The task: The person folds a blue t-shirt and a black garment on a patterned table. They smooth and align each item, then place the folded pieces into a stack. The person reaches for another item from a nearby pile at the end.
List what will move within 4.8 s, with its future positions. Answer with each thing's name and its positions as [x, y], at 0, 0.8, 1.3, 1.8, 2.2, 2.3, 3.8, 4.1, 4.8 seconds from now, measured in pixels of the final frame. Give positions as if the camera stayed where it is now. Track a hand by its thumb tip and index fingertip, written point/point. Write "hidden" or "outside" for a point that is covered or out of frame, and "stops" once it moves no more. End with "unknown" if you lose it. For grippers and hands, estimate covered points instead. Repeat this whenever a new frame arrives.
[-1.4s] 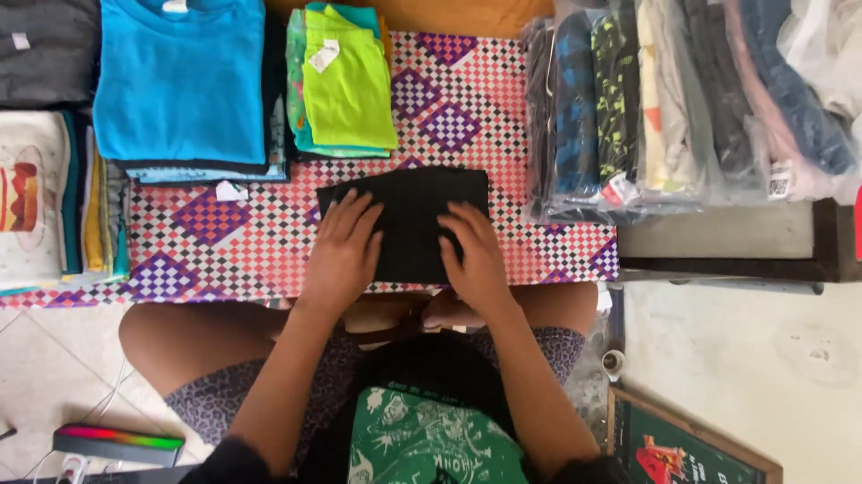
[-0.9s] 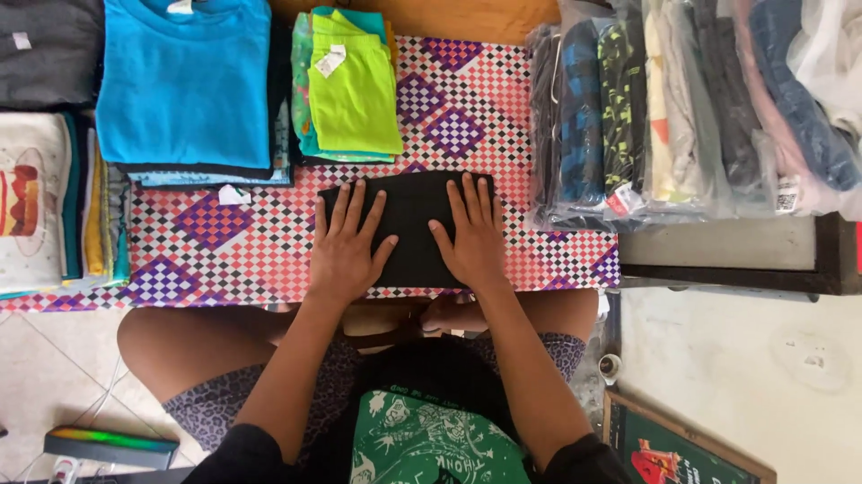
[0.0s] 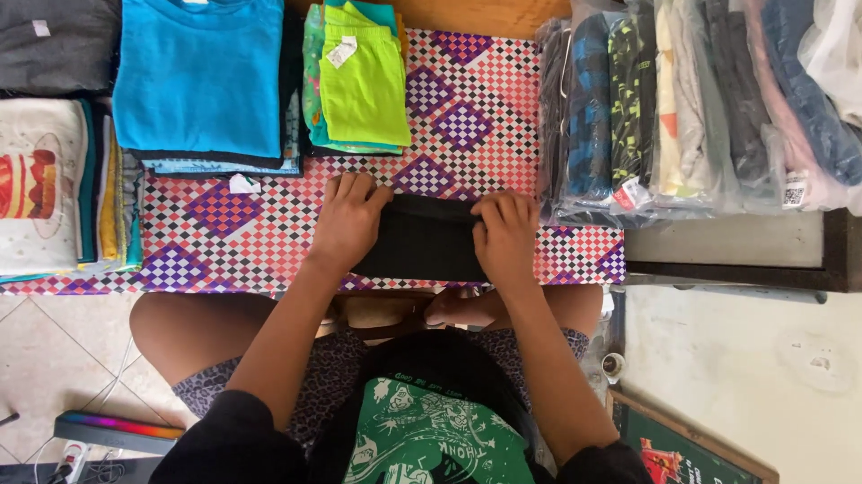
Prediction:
black shorts: [422, 238] [411, 237] [458, 218] [459, 220] [452, 218] [451, 220] [457, 217] [485, 212] [450, 245]
left hand: [377, 199]/[384, 200] [402, 279]/[389, 240] [441, 213]/[450, 190] [487, 224]/[490, 195] [449, 301]/[457, 264] [429, 323]/[444, 277] [467, 238]/[458, 212] [455, 204]/[468, 201] [439, 243]/[424, 226]
right hand: [481, 221]/[475, 214] [466, 238]/[448, 221] [451, 283]/[468, 253] [453, 281]/[464, 255] [472, 306]/[458, 259] [477, 299]/[458, 257] [470, 227]/[490, 221] [464, 234]/[484, 212] [441, 205]/[450, 197]

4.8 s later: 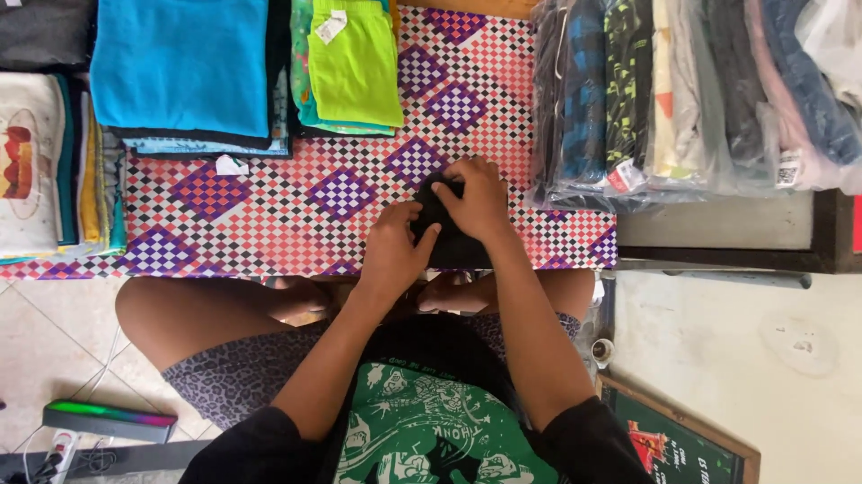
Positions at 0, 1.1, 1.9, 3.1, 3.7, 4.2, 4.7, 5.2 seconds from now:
black shorts: [447, 226] [454, 218] [412, 95] [344, 42] [357, 51] stops
left hand: [436, 225]/[420, 208] [435, 230]/[409, 216] [370, 110]/[371, 115] [335, 58]/[330, 1] [480, 135]/[494, 118] outside outside outside
right hand: [437, 187]/[446, 179] [480, 199]/[511, 180] [436, 105]/[440, 82] [359, 66]/[357, 12] [498, 141]/[501, 109] outside [824, 119]/outside [820, 119]/outside

